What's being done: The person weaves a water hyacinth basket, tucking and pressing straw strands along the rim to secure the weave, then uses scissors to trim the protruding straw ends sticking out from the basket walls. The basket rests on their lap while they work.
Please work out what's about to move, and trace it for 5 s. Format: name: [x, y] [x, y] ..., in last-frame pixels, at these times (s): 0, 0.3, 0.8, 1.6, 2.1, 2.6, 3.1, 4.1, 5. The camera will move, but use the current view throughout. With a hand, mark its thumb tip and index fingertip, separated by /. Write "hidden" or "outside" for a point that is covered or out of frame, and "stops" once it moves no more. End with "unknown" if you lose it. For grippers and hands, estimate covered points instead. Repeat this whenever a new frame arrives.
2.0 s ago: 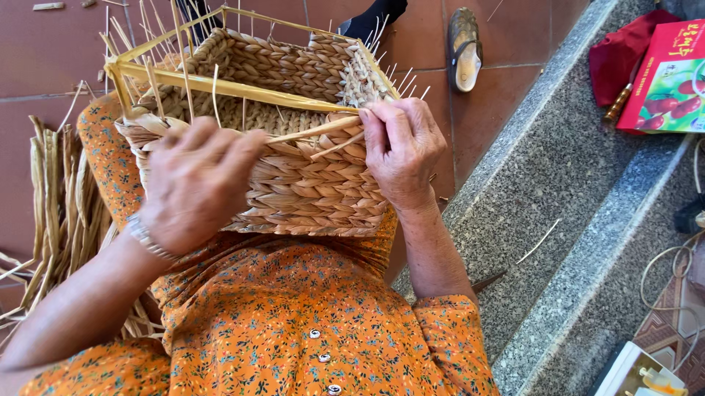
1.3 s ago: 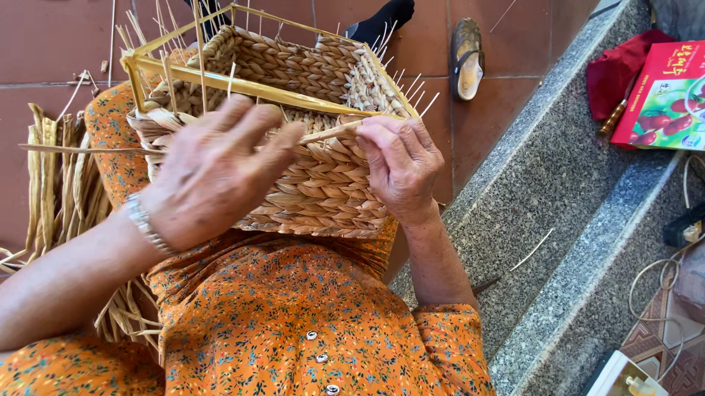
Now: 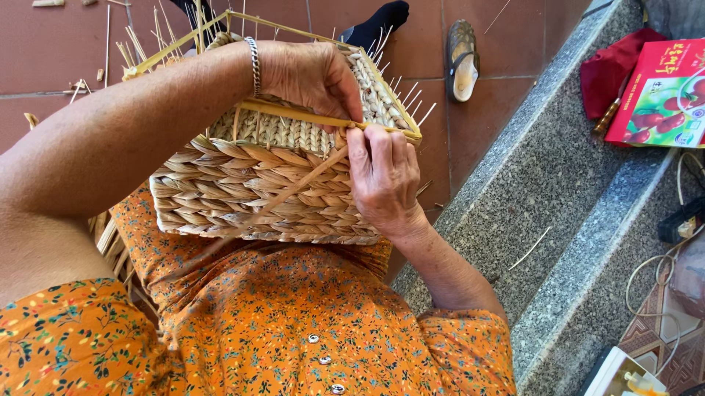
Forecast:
long straw strand: [275, 201] [269, 203] [264, 194] [267, 187] [263, 188] [272, 184] [279, 182] [336, 141] [327, 142]
left hand: [346, 128]/[363, 125] [345, 127]/[363, 124] [341, 111]/[342, 113] [328, 117]/[330, 120] [311, 126]/[316, 126] [319, 125]/[314, 116] [328, 133]/[325, 119] [329, 163]/[317, 133] [330, 116]/[329, 115]
right hand: [353, 138]/[353, 119] [355, 146]/[358, 126] [371, 153]/[387, 129] [383, 133]/[393, 136] [382, 132]/[389, 129] [387, 131]/[396, 117] [363, 134]/[377, 103] [352, 119]/[364, 120] [409, 108]/[402, 91]

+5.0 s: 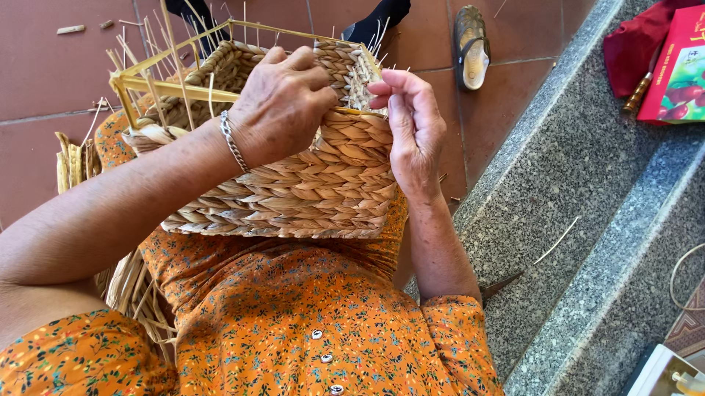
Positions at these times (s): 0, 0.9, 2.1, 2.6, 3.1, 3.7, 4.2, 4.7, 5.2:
long straw strand: [317, 137] [367, 109] [403, 84] [369, 121] [359, 82] [395, 91] [389, 94] [344, 110] [341, 150]
left hand: [319, 110]/[317, 109] [356, 106]/[365, 88] [355, 126]/[378, 116] [365, 111]/[370, 102] [353, 127]/[360, 113] [346, 140]/[341, 125] [344, 103]/[344, 96] [328, 116]/[334, 102] [335, 124]/[333, 117]
right hand: [395, 95]/[387, 77] [364, 123]/[372, 114] [357, 143]/[364, 141] [358, 145]/[364, 142] [355, 143]/[363, 142] [359, 146]/[366, 142] [349, 148]/[366, 140] [356, 115]/[358, 103] [328, 172]/[347, 183]

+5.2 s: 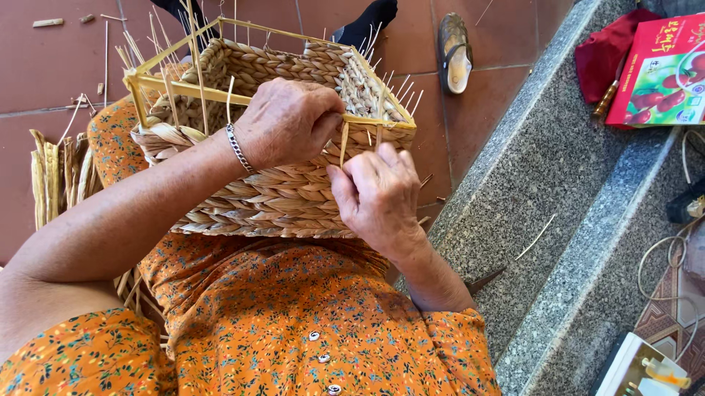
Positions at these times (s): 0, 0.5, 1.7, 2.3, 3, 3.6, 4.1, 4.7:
woven water hyacinth basket: [273, 143] [276, 141] [288, 127] [284, 132] [287, 132] [288, 137] stops
long straw strand: [344, 145] [321, 181] [327, 79] [230, 57] [210, 81] [207, 71] [223, 48] [221, 46]
left hand: [336, 121]/[334, 114] [333, 161]/[341, 112] [326, 130]/[344, 122] [339, 145]/[368, 124] [372, 119]/[374, 104] [365, 111]/[367, 104] [362, 117]/[354, 112] [359, 118]/[360, 113]
right hand: [331, 167]/[349, 178] [285, 240]/[305, 237] [375, 136]/[395, 116] [374, 137]/[384, 119] [375, 139]/[387, 121] [373, 138]/[383, 120] [376, 139]/[389, 122] [377, 137]/[389, 124]

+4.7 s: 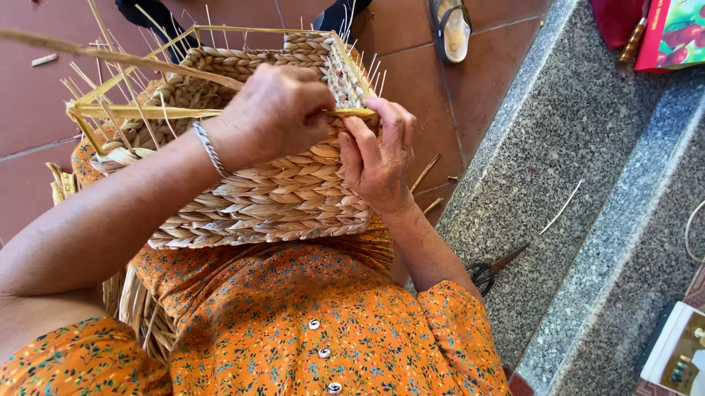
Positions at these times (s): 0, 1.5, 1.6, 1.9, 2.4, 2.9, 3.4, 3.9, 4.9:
woven water hyacinth basket: [242, 148] [254, 150] [257, 149] [259, 127] [264, 130] [265, 129] [273, 129] [264, 125] [275, 129]
long straw strand: [149, 64] [209, 29] stops
right hand: [342, 132]/[350, 116] [358, 122]/[383, 90] [359, 119]/[386, 84] [346, 73]/[371, 39] [292, 126]/[289, 109] [296, 126]/[286, 114] [265, 143]/[260, 124] [242, 133]/[225, 117] [377, 88]/[404, 71]

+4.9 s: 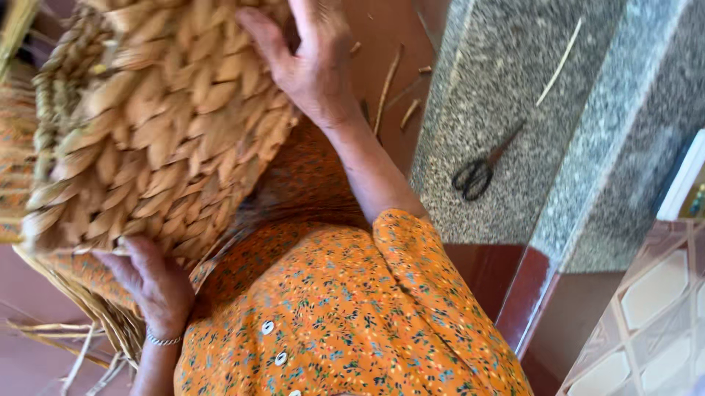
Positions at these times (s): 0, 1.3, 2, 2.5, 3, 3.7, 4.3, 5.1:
woven water hyacinth basket: [160, 121] [159, 117] [144, 110] [144, 110] [136, 107] [139, 96] [119, 100] [118, 98]
short straw strand: [387, 90] [396, 77] [384, 111] [238, 184] [177, 61] [217, 62] [255, 51] [254, 21]
left hand: [149, 249]/[116, 230] [114, 239]/[71, 221] [310, 184]/[307, 165] [244, 195]/[228, 191] [132, 67]/outside [133, 34]/[144, 17] [72, 2]/[132, 25] [150, 40]/[167, 29]
right hand: [247, 20]/outside [379, 106]/[384, 109] [355, 144]/[350, 139] [246, 169]/[242, 166] [212, 66]/[212, 51] [191, 53]/[165, 25] [185, 67]/[141, 30] [176, 58]/[130, 27]

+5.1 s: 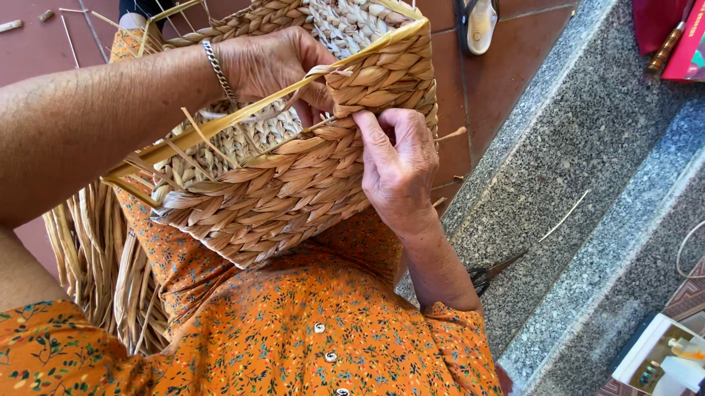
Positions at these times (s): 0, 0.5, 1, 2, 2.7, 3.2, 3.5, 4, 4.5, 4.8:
long straw strand: [281, 107] [281, 107] [281, 107] [281, 107] [281, 107] [281, 107] [318, 97] [274, 132] [345, 157] [351, 166]
short straw strand: [435, 140] [444, 130] [425, 154] [334, 131] [346, 120] [341, 114] [352, 121] [349, 108] stops
left hand: [335, 108]/[346, 104] [343, 107]/[361, 101] [313, 99]/[314, 91] [322, 134]/[328, 96] [327, 85]/[337, 87] [323, 106]/[333, 105] [335, 121]/[345, 127] [336, 119]/[343, 122] [322, 118]/[335, 116] [297, 88]/[316, 78]
right hand: [366, 136]/[361, 113] [371, 136]/[363, 116] [397, 142]/[402, 130] [360, 141]/[374, 170] [377, 167]/[386, 162] [363, 151]/[349, 132] [364, 153]/[349, 136] [340, 136]/[350, 131] [369, 174]/[372, 179] [381, 196]/[379, 197]

